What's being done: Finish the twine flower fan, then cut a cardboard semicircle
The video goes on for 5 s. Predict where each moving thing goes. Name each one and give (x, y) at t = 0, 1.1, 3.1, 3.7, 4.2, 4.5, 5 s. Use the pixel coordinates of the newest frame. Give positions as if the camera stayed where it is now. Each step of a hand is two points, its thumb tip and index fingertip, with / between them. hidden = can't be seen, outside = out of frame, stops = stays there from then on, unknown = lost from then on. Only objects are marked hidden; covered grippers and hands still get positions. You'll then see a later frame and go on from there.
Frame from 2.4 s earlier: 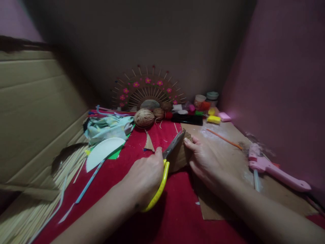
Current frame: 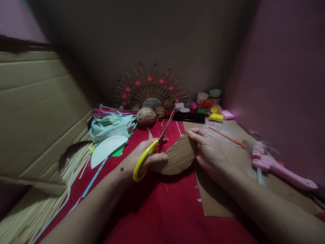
yellow-handled scissors: (158, 142) (129, 136) (167, 149) (167, 151) (171, 153) stops
brown cardboard semicircle: (178, 156) (168, 134) (202, 126) (202, 128) (208, 130) stops
left hand: (169, 155)/(168, 146) (149, 132)/(141, 129) (165, 154)/(168, 145) (162, 157)/(166, 149) (169, 160)/(167, 143) (167, 157)/(168, 147) (165, 161)/(169, 154)
right hand: (189, 132)/(191, 132) (190, 140)/(178, 129) (193, 128)/(194, 127) (190, 130)/(191, 130) (186, 134)/(190, 131) (186, 135)/(189, 130) (186, 135)/(187, 130)

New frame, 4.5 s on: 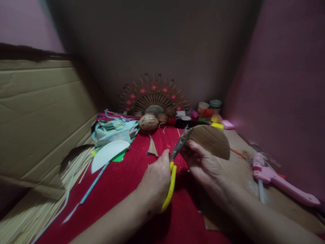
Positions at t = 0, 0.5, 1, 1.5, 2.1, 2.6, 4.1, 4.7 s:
brown cardboard semicircle: (209, 140) (209, 141) (210, 141) (208, 142) (209, 140) (205, 141) (203, 141) (202, 141)
left hand: (169, 165)/(170, 154) (167, 169)/(170, 162) (168, 172)/(167, 151) (166, 170)/(169, 160) (171, 170)/(170, 157) (169, 164)/(168, 152) (166, 166)/(166, 154) (161, 170)/(166, 166)

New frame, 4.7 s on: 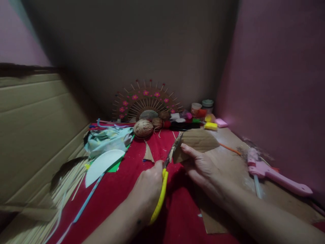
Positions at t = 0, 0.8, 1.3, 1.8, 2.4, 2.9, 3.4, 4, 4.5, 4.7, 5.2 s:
brown cardboard semicircle: (196, 143) (192, 142) (192, 143) (193, 143) (191, 144) (192, 145) (190, 146) (189, 147) stops
left hand: (158, 177)/(163, 171) (161, 172)/(164, 160) (159, 177)/(163, 171) (160, 176)/(163, 169) (161, 172)/(164, 165) (160, 176)/(163, 175) (164, 175)/(162, 157) (161, 173)/(162, 162) (162, 175)/(165, 171) (162, 174)/(165, 170) (162, 169)/(164, 161)

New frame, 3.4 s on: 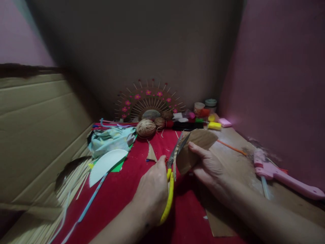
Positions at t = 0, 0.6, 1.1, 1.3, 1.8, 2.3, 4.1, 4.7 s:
brown cardboard semicircle: (194, 146) (194, 147) (194, 148) (194, 148) (193, 149) (193, 150) (193, 152) (191, 154)
left hand: (168, 175)/(166, 157) (165, 174)/(166, 162) (166, 175)/(169, 171) (166, 174)/(169, 170) (166, 169)/(168, 161) (166, 177)/(169, 170) (165, 173)/(167, 177) (166, 174)/(165, 156)
right hand: (189, 145)/(189, 139) (188, 145)/(188, 140) (188, 146)/(188, 139) (189, 145)/(188, 138) (188, 147)/(188, 140) (188, 147)/(187, 140) (187, 147)/(187, 141) (185, 151)/(184, 141)

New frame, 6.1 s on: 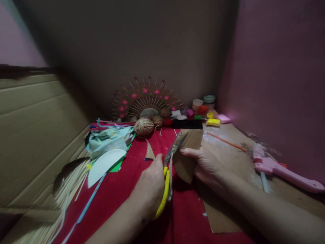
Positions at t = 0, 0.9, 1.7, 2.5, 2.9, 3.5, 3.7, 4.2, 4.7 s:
brown cardboard semicircle: (187, 153) (188, 154) (187, 156) (186, 157) stops
left hand: (163, 174)/(162, 156) (161, 176)/(165, 176) (165, 174)/(164, 160) (162, 176)/(164, 167) (161, 180)/(164, 176) (166, 173)/(163, 157) (165, 172)/(165, 163) (161, 176)/(164, 170) (164, 172)/(162, 156)
right hand: (182, 151)/(180, 139) (181, 150)/(182, 142) (184, 144)/(182, 137) (184, 147)/(181, 141) (183, 146)/(181, 140) (183, 150)/(179, 143) stops

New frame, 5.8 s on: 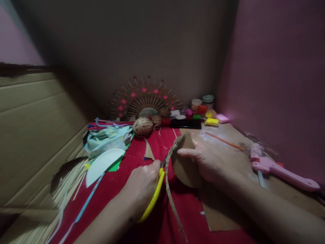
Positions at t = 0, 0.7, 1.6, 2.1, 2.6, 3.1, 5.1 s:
brown cardboard semicircle: (186, 162) (187, 163) (190, 160) (191, 161) (191, 162) (192, 166) (189, 165)
right hand: (179, 153)/(176, 147) (177, 158)/(174, 151) (181, 142)/(180, 148) unknown

